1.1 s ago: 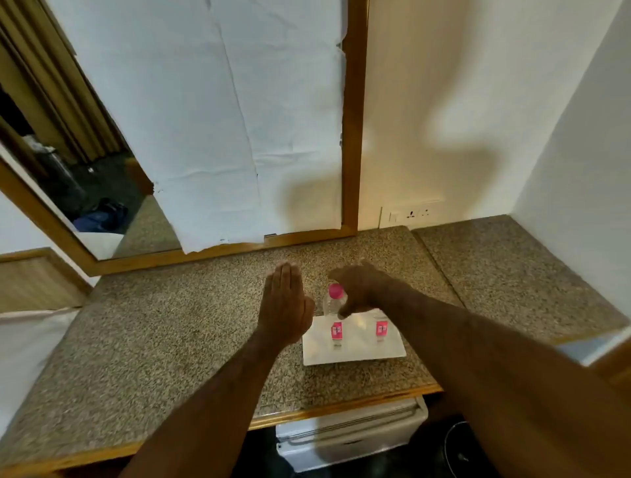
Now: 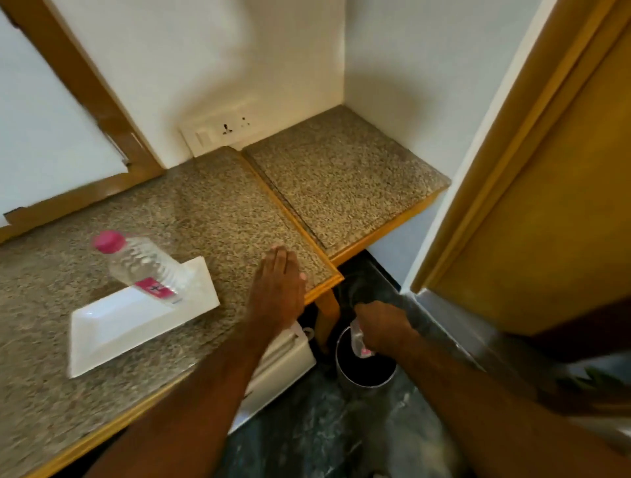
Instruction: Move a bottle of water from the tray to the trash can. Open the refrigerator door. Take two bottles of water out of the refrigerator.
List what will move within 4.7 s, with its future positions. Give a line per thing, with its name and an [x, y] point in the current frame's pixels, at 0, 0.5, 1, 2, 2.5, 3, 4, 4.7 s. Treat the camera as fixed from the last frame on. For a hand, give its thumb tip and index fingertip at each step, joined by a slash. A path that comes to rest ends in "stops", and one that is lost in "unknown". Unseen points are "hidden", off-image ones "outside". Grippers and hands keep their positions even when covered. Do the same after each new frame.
clear water bottle with pink cap: [361, 341] [348, 352] hidden hidden hidden hidden hidden hidden
white mini refrigerator door: [277, 375] [277, 375] [277, 375] [273, 372] [277, 404] [319, 434] [351, 412] [315, 456]
clear water bottle with pink cap: hidden hidden hidden hidden [268, 383] [268, 383] hidden [260, 433]
left hand: [300, 275]/[290, 256] [300, 273]/[288, 254] [254, 375]/[253, 346] [183, 457]/[175, 431] outside [248, 450]/[245, 431] [295, 397]/[294, 394] [262, 435]/[253, 421]
right hand: [362, 332]/[361, 321] [358, 348]/[357, 337] [319, 395]/[320, 396] [208, 423]/[208, 404] [225, 467]/[236, 450] [286, 461]/[292, 452] [294, 404]/[306, 397] [315, 446]/[299, 408]

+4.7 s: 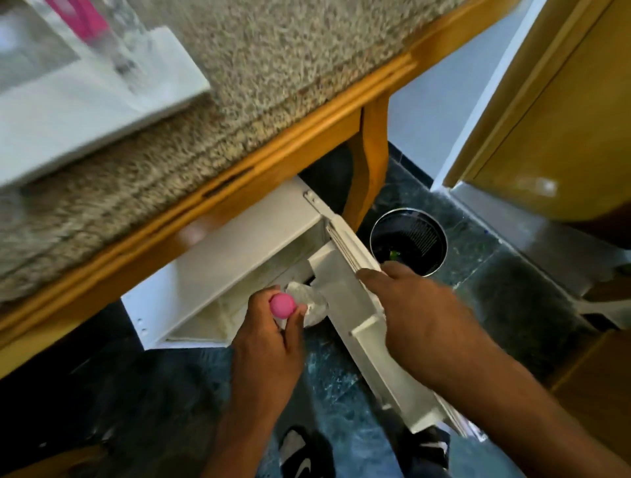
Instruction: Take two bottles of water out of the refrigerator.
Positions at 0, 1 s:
white mini refrigerator door: [383, 333] [296, 334]
clear water bottle with pink cap: [300, 306] [164, 379]
left hand: [303, 310]/[286, 294] [168, 364]/[146, 363]
right hand: [385, 318]/[355, 269] [320, 329]/[320, 322]

